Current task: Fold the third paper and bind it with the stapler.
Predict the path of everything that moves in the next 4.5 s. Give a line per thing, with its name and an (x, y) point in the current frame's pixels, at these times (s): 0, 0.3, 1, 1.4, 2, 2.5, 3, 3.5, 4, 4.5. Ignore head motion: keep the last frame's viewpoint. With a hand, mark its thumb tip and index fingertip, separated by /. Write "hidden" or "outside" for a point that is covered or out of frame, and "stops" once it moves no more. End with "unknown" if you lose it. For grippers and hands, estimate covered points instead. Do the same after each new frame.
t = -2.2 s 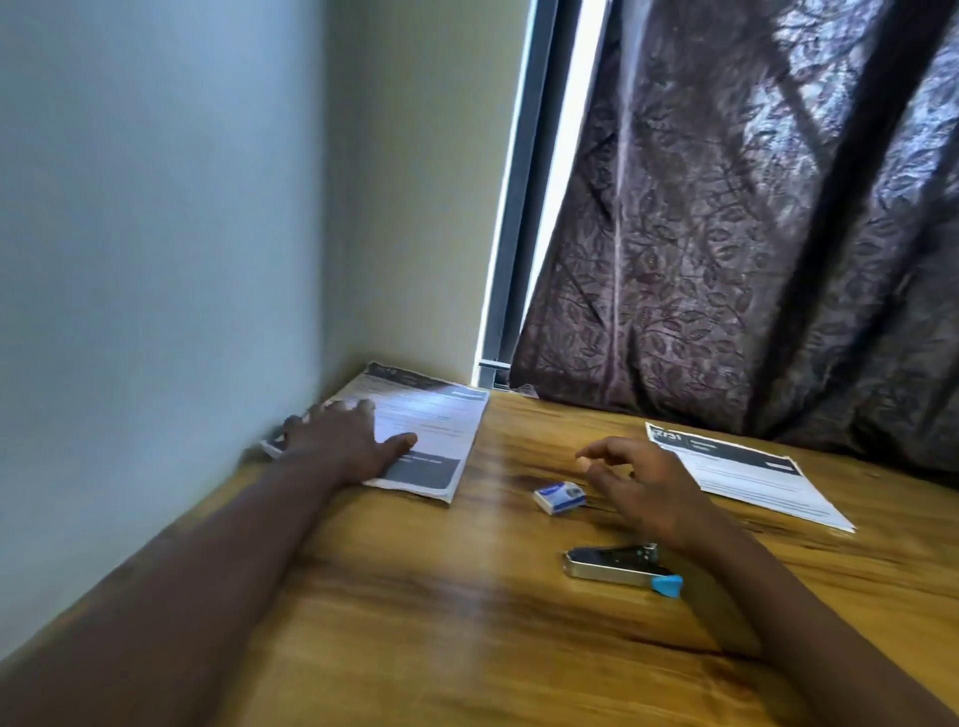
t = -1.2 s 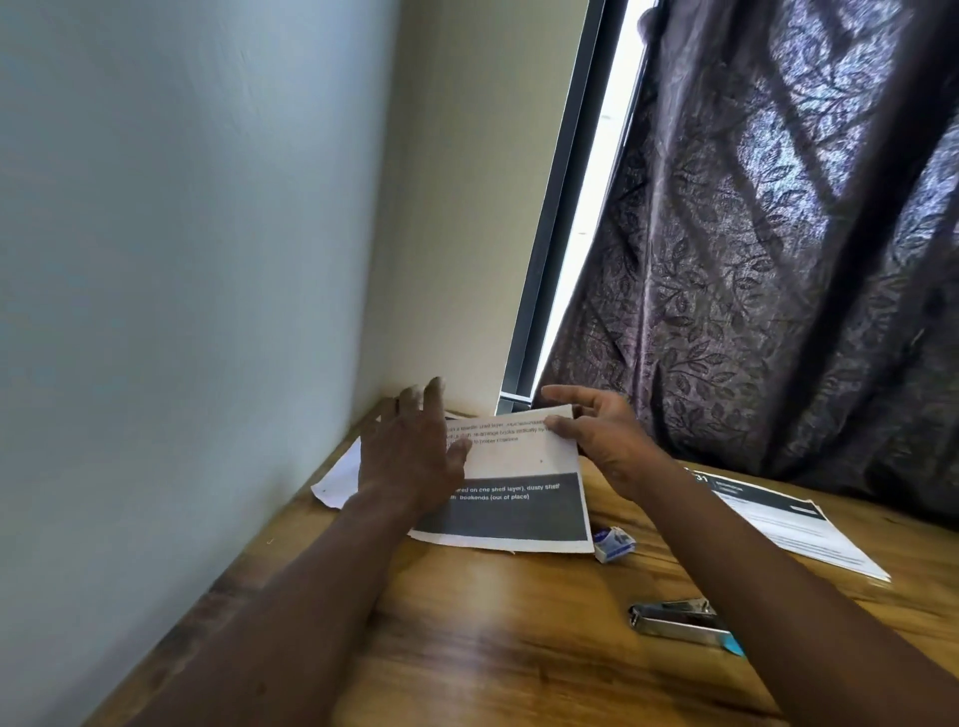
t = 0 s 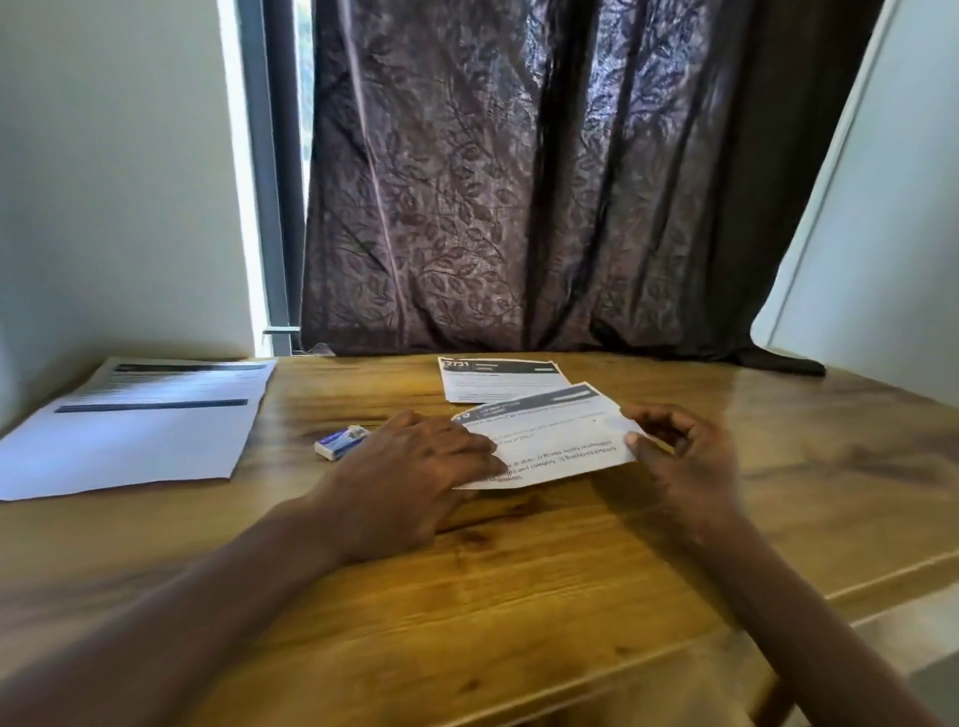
printed paper numbered 3410: (539, 436) (545, 463) (529, 466) (529, 466) (533, 463) (534, 464) (533, 460) (547, 464) (554, 466) (534, 463)
metal stapler with blue tips: (365, 483) (365, 483) (365, 483) (365, 483) (365, 483) (365, 483) (365, 483) (365, 483) (365, 483) (377, 411)
left hand: (467, 490)/(499, 464) (515, 519)/(533, 485) (503, 510)/(529, 487) (505, 510)/(528, 488) (503, 509)/(528, 491) (504, 512)/(527, 488) (543, 561)/(553, 500) (513, 550)/(532, 503) (446, 484)/(447, 433) (391, 427)/(384, 418)
right hand: (628, 435)/(626, 410) (634, 465)/(610, 442) (578, 443)/(572, 427) (554, 493)/(564, 490) (613, 471)/(638, 484) (571, 455)/(568, 440) (552, 457)/(544, 438) (466, 423)/(483, 422) (477, 401)/(499, 423) (471, 427)/(471, 414)

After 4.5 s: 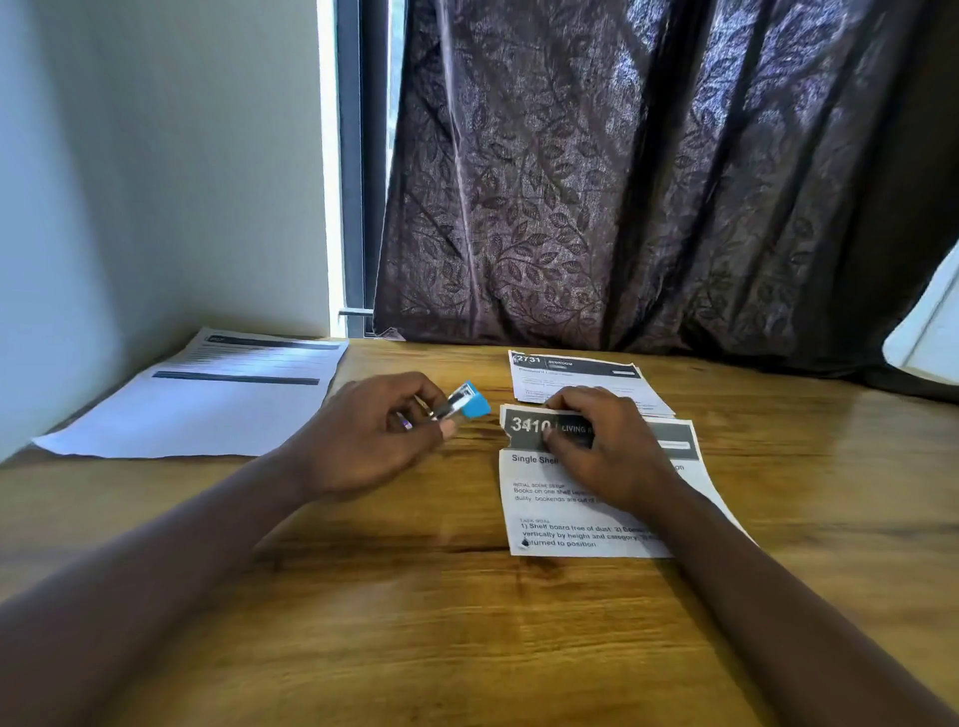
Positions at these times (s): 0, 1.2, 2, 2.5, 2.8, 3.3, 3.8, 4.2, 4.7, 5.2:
printed paper numbered 3410: (611, 483) (587, 484) (586, 491) (597, 489) (606, 482) (602, 406) (585, 357) (589, 377) stops
metal stapler with blue tips: (444, 409) (442, 407) (446, 403) (435, 428) (431, 459) (406, 474) stops
left hand: (456, 426)/(450, 415) (449, 416)/(456, 400) (455, 405)/(462, 394) (451, 439)/(465, 408) (462, 467)/(462, 438) (507, 406)/(513, 379) (543, 330)/(542, 327) (532, 356)/(525, 359) (540, 397)/(536, 363) (539, 390)/(534, 390)
right hand: (542, 433)/(543, 418) (493, 455)/(495, 421) (491, 450)/(494, 422) (511, 432)/(515, 411) (527, 419)/(533, 402) (641, 335)/(659, 298) (683, 402)/(713, 372) (656, 412)/(663, 392) (658, 411)/(664, 389) (658, 409)/(666, 401)

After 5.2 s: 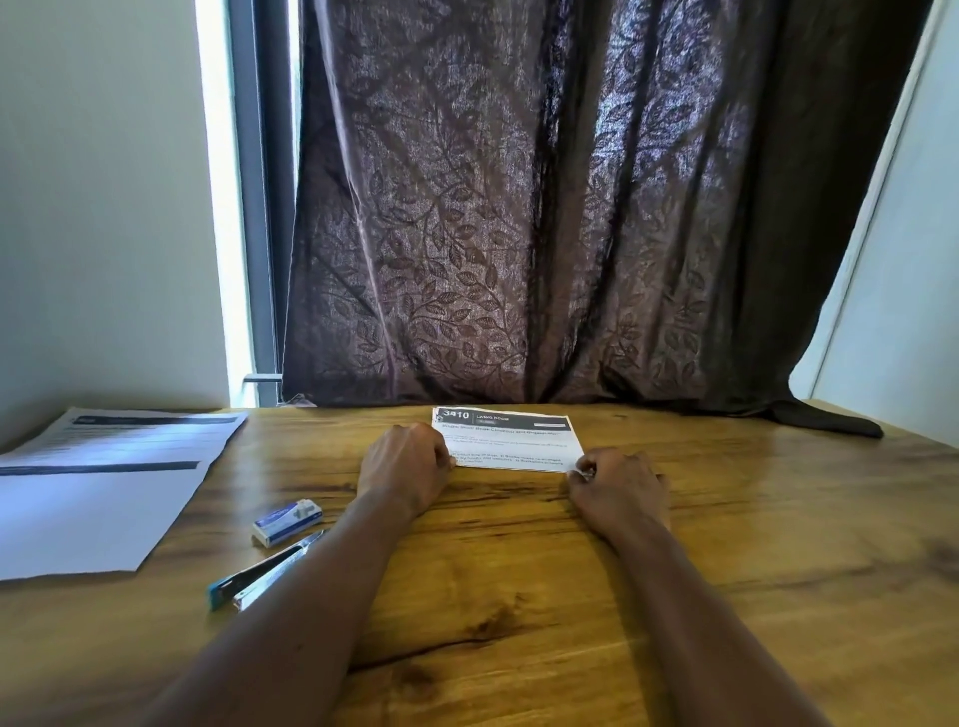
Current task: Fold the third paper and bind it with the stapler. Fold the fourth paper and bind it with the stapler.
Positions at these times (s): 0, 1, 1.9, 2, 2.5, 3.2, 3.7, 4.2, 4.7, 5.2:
printed paper numbered 3410: (508, 439) (484, 446) stops
printed paper with two thin dark stripes: (96, 481) (96, 481) (128, 493) (139, 490) (215, 374) (488, 478) (468, 543) (477, 539) (469, 543) (481, 548)
left hand: (448, 455)/(445, 455) (118, 481)/(88, 436) (75, 492)/(23, 470) (73, 483)/(22, 450) (92, 426)/(103, 388) (390, 563)/(435, 543) (436, 592)/(440, 575) (432, 597)/(434, 571) (432, 603)/(428, 582) (432, 605)/(421, 597)
right hand: (571, 466)/(580, 457) (329, 502)/(332, 481) (153, 447)/(178, 414) (159, 447)/(158, 411) (258, 391)/(236, 378) (581, 517)/(575, 510) (488, 544)/(483, 506) (516, 534)/(504, 501) (495, 592)/(514, 575) (640, 574)/(638, 572)

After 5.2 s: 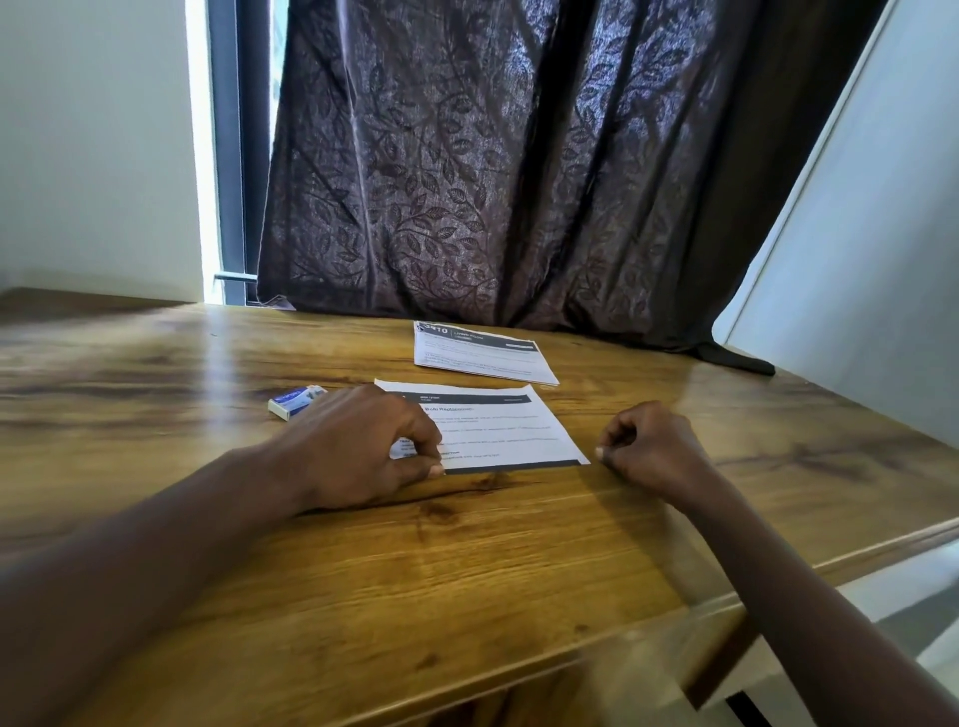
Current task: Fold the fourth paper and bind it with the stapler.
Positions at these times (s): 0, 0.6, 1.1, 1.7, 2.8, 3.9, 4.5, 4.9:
metal stapler with blue tips: (288, 466) (288, 466) (288, 466) (288, 466) (331, 352) (357, 357) (342, 356) (310, 388)
left hand: (448, 462)/(436, 458) (386, 452)/(459, 463) (348, 440)/(391, 471) (364, 441)/(325, 408) (318, 340)/(322, 333) (343, 355)/(330, 343) (325, 351)/(320, 335) (314, 355)/(319, 340)
right hand: (598, 454)/(598, 452) (457, 400)/(455, 393) (437, 381)/(447, 385) (413, 381)/(432, 382) (393, 379)/(402, 375) (392, 365)/(391, 357) (381, 383)/(390, 344) (404, 372)/(400, 374)

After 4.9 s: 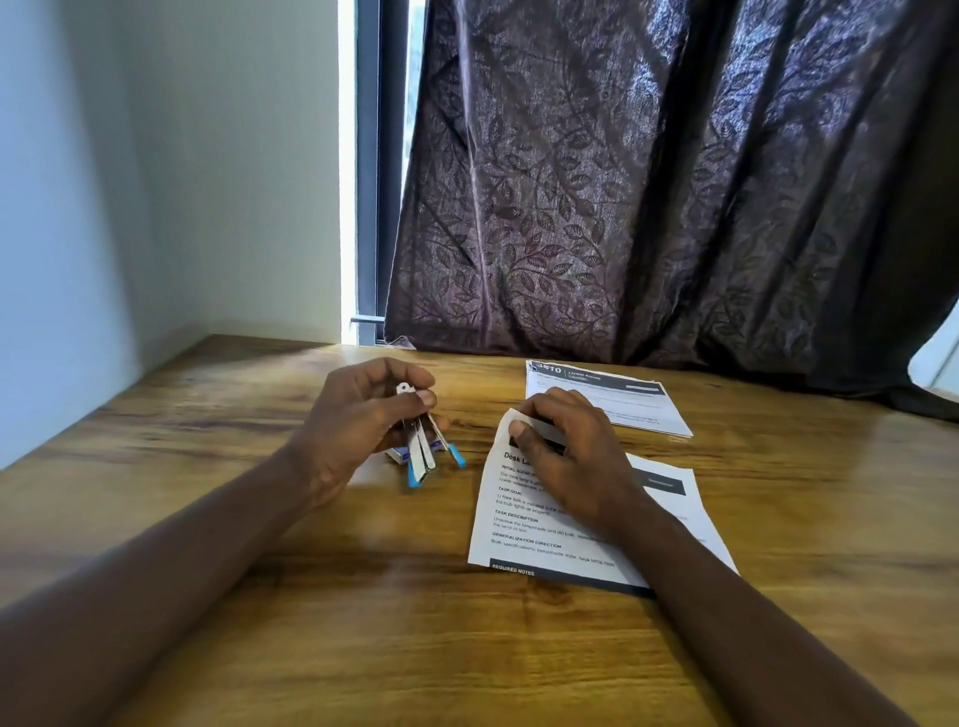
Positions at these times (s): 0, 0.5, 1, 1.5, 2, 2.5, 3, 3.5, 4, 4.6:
printed paper with two thin dark stripes: (593, 507) (618, 508) (649, 474) (603, 338) (606, 384) (608, 384) (603, 380) (599, 375) (608, 376) (608, 376)
metal stapler with blue tips: (421, 436) (455, 500) (457, 510) (457, 510) (457, 510) (457, 510) (457, 510) (457, 510) (458, 510) (528, 484)
small blue and white staple box: (405, 451) (405, 451) (405, 451) (405, 451) (405, 451) (405, 451) (405, 451) (405, 451) (415, 446) (429, 431)
left hand: (426, 402)/(431, 387) (480, 468)/(475, 460) (528, 440)/(532, 426) (512, 348)/(514, 349) (536, 370)/(529, 379) (549, 406)/(545, 390) (551, 404)/(543, 392) (544, 383)/(526, 357) (418, 457)/(412, 427) (429, 452)/(432, 415)
right hand: (514, 422)/(510, 423) (523, 415)/(519, 426) (582, 370)/(576, 374) (688, 419)/(717, 399) (671, 425)/(681, 407) (674, 417)/(672, 415) (679, 433)/(668, 408) (666, 392)/(668, 392) (445, 474)/(494, 437) (515, 498)/(539, 493)

